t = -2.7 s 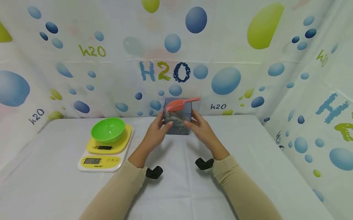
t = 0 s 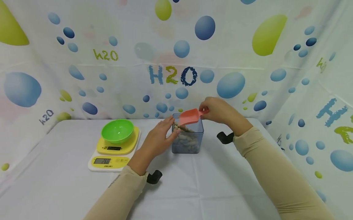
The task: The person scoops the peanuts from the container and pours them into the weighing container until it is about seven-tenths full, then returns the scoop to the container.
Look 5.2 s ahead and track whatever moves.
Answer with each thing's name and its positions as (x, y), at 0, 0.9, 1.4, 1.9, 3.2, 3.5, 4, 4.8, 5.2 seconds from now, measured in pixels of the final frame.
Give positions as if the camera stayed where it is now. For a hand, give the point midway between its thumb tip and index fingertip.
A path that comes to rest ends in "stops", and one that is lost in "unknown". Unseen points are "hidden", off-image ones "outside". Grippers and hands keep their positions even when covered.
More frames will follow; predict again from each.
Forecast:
pink plastic scoop: (191, 117) (193, 124) (190, 123) (188, 123) (192, 123) (193, 123) (194, 122) (187, 117) (179, 116)
scoopful of peanuts: hidden hidden (180, 125) (180, 125) (181, 124) (182, 124) (184, 123) (180, 117) (171, 115)
right hand: (196, 116) (192, 126) (189, 123) (186, 123) (190, 123) unknown

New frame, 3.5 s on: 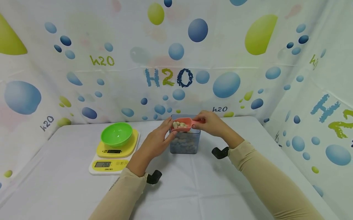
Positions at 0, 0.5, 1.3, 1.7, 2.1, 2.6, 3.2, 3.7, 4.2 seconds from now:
pink plastic scoop: (184, 124) (185, 123) (180, 117) (171, 117) (156, 118) (136, 122) (131, 126) (129, 126) (126, 129)
scoopful of peanuts: (179, 125) (181, 124) (176, 118) (168, 117) (152, 118) (132, 123) (128, 128) (127, 129) (119, 134)

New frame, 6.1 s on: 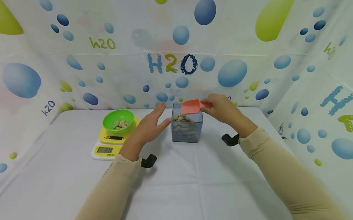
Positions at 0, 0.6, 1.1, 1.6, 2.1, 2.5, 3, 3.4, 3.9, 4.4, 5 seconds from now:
pink plastic scoop: (192, 107) (193, 115) (190, 118) (190, 115) (187, 116) (183, 115) (185, 112) (186, 111) (187, 113) (189, 112) (185, 105)
left hand: (165, 111) (172, 114) unknown
right hand: (196, 107) (195, 116) (192, 118) (191, 116) (189, 114) (184, 116) (187, 113) (189, 111) (191, 113) (193, 112) (190, 105)

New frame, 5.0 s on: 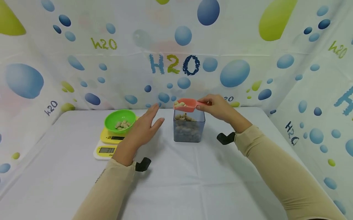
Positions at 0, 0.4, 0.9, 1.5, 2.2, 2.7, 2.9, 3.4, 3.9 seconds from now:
pink plastic scoop: (188, 105) (173, 104) (151, 107) (135, 113) (130, 113) (129, 115) (130, 114) (133, 113) (136, 110)
left hand: (157, 112) (130, 112) (110, 118) unknown
right hand: (192, 105) (178, 104) (156, 108) (139, 113) (132, 113) (132, 112) (134, 112) (139, 112) (141, 113)

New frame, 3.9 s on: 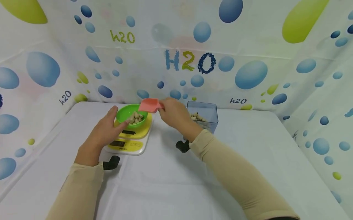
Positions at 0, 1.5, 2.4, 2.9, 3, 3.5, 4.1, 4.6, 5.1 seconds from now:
pink plastic scoop: (150, 105) (207, 114) (205, 117) (206, 116) (205, 117) (205, 117) (206, 117) (203, 117) (202, 112)
left hand: (119, 113) (188, 110) unknown
right hand: (154, 108) (210, 112) (206, 116) (207, 116) (207, 116) (207, 116) (207, 117) (205, 116) (203, 111)

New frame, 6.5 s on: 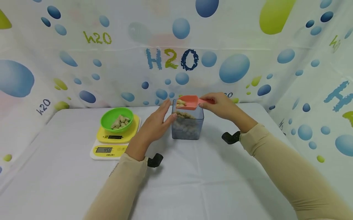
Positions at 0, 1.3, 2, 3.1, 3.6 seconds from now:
pink plastic scoop: (189, 102) (125, 113) (127, 109) (196, 104) (184, 110)
right hand: (194, 103) (126, 114) (130, 110) (197, 101) (184, 106)

